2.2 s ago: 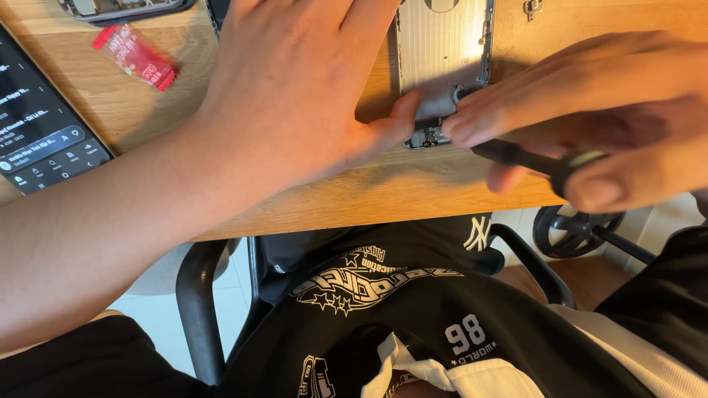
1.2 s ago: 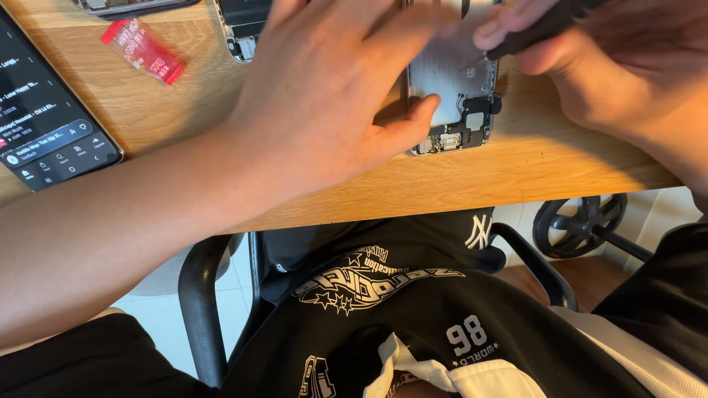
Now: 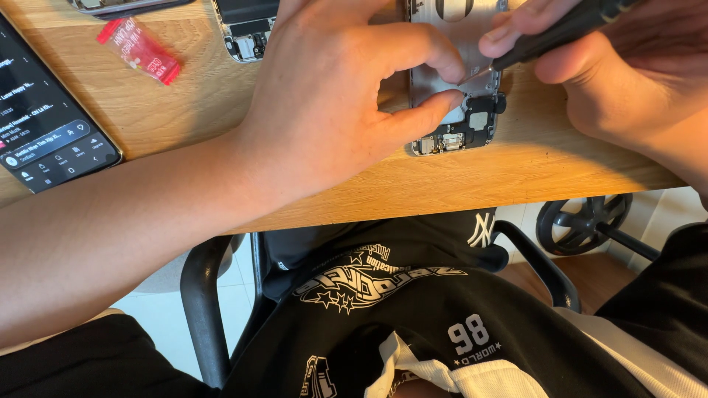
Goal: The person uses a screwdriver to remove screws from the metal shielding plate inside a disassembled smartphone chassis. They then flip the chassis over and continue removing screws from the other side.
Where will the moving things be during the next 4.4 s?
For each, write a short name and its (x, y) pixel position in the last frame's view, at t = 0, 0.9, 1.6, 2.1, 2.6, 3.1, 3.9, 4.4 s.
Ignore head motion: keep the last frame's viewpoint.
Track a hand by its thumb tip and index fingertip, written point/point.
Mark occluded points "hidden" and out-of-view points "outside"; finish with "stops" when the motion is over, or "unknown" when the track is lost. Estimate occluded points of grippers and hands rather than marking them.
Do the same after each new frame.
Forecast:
black precision screwdriver: (566, 30) (568, 36) (565, 36) (572, 40) (600, 98) (589, 97) (582, 99) (591, 112)
left hand: (457, 93)/(452, 82) (453, 87)/(449, 87) (451, 87)/(453, 85) (445, 100)/(461, 66) (420, 96)/(423, 67) (420, 93)/(422, 64) (420, 95)/(431, 56) (420, 89)/(421, 60)
right hand: (545, 39)/(523, 27) (539, 53)/(521, 44) (542, 61)/(516, 48) (542, 71)/(513, 53) (525, 145)/(510, 93) (582, 106)/(510, 77) (609, 101)/(550, 106) (654, 126)/(532, 110)

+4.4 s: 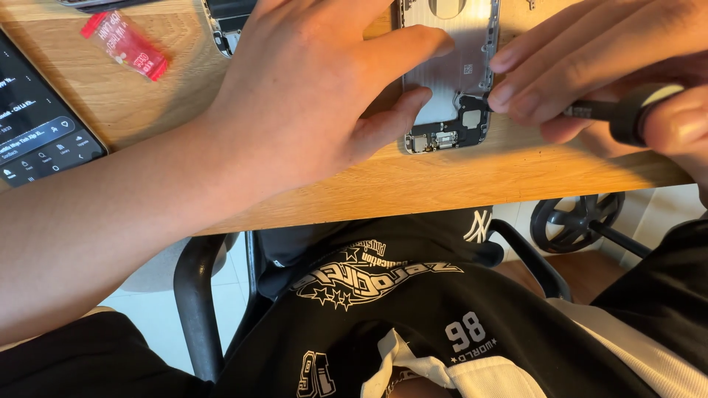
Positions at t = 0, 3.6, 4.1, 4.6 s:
black precision screwdriver: (586, 109) hidden hidden (608, 34)
empty silver phone chassis: (448, 61) (464, 78) (464, 78) (440, 53)
left hand: (414, 86)/(416, 55) (443, 60)/(440, 65) (458, 106)/(441, 27) (428, 118)/outside

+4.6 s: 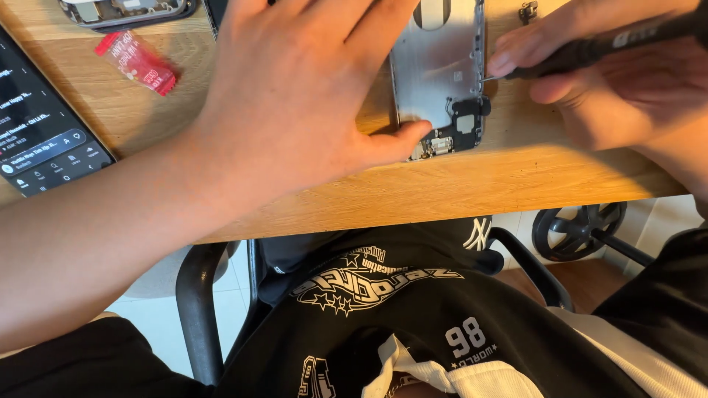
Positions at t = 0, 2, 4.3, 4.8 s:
black precision screwdriver: (603, 45) (585, 84) (519, 24) (547, 25)
empty silver phone chassis: (439, 63) (441, 65) (458, 87) (455, 88)
left hand: (427, 125)/outside (416, 118)/(392, 20) (441, 129)/(425, 4) (439, 81)/(439, 72)
right hand: (530, 66)/(522, 65) (593, 89)/(558, 53) (499, 40)/(477, 43) (494, 24)/(497, 46)

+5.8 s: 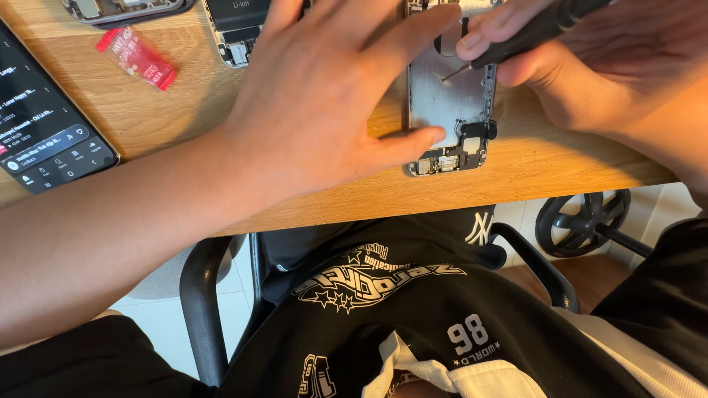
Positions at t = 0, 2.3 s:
black precision screwdriver: (542, 29) (588, 52)
empty silver phone chassis: (451, 83) (440, 69)
left hand: (439, 131)/(449, 15) (425, 123)/outside
right hand: (488, 46)/(487, 54) (545, 127)/(680, 33)

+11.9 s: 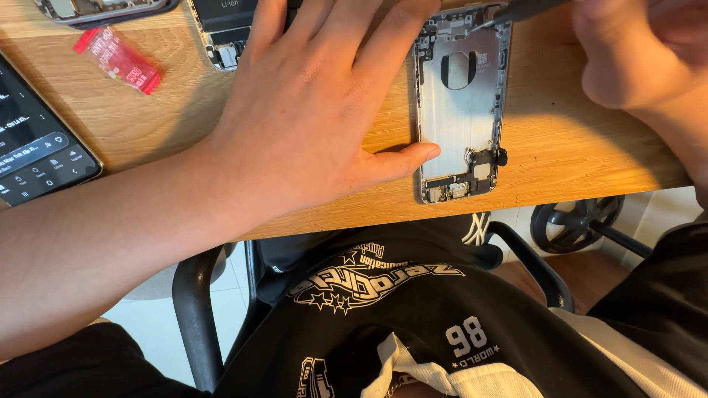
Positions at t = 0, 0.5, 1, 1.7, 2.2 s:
black precision screwdriver: (531, 7) outside hidden hidden (489, 83)
empty silver phone chassis: (460, 105) (465, 119) (472, 114) (536, 76) outside
left hand: (435, 147)/outside (439, 161)/(430, 1) (455, 140)/outside (475, 368)/(498, 333) (459, 365)/(472, 320)
right hand: (614, 31)/(651, 57) (533, 23)/(526, 25) unknown

